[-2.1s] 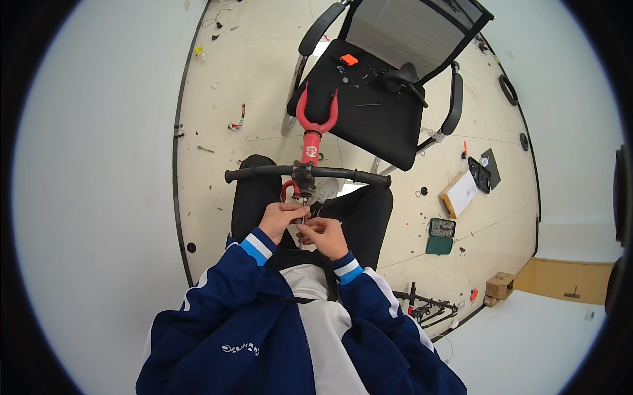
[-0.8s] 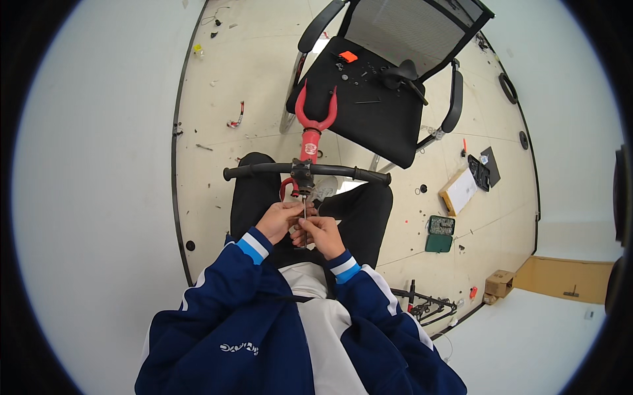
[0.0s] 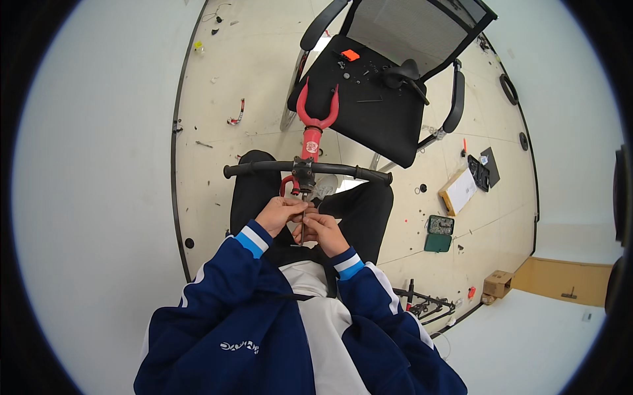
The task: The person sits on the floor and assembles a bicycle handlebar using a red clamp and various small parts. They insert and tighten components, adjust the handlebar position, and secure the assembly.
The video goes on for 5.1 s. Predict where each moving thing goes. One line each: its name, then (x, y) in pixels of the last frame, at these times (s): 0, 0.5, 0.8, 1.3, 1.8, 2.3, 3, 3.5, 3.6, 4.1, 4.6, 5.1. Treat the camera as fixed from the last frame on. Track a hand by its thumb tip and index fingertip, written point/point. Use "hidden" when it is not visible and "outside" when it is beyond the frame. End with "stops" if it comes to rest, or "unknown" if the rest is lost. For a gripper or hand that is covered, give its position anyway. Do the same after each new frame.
right hand: (302, 217)/(296, 224) (303, 216)/(297, 221) (303, 216)/(295, 222) (301, 218)/(297, 224) (300, 218)/(299, 221) (303, 214)/(294, 219) (303, 215)/(297, 220) (306, 213)/(298, 219) (305, 213)/(297, 219) (303, 212)/(296, 220) (299, 236)/(303, 239) (298, 233)/(296, 237)

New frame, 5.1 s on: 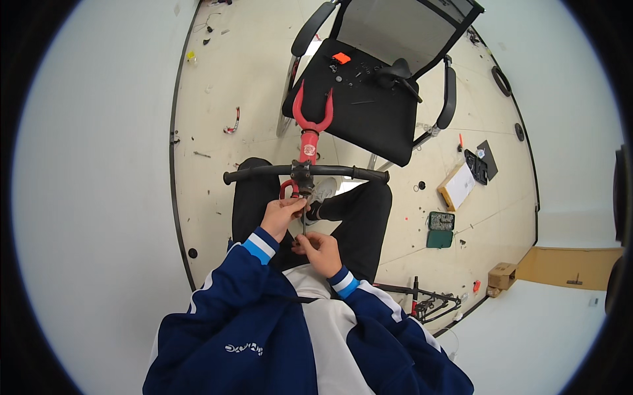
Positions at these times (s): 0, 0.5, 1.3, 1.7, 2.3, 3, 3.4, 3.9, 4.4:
long metal hex key: (304, 222) (359, 216) (371, 100) stops
black bicycle handlebar: (303, 170) (303, 170) (296, 188) (303, 181) stops
left hand: (303, 200)/(307, 202) (272, 203)/(272, 199) (260, 202)/(260, 184) (399, 161)/(385, 155) (581, 140)/(562, 130) (549, 279)/(541, 254) (536, 283)/(524, 263) (483, 312)/(495, 298) (330, 362)/(343, 359)
right hand: (299, 236)/(298, 241) (361, 232)/(354, 237) (382, 156)/(385, 154) (462, 226)/(446, 228) (563, 270)/(545, 257) (561, 281)/(534, 257) (548, 302)/(526, 282) (506, 338)/(485, 316) (372, 378)/(359, 376)

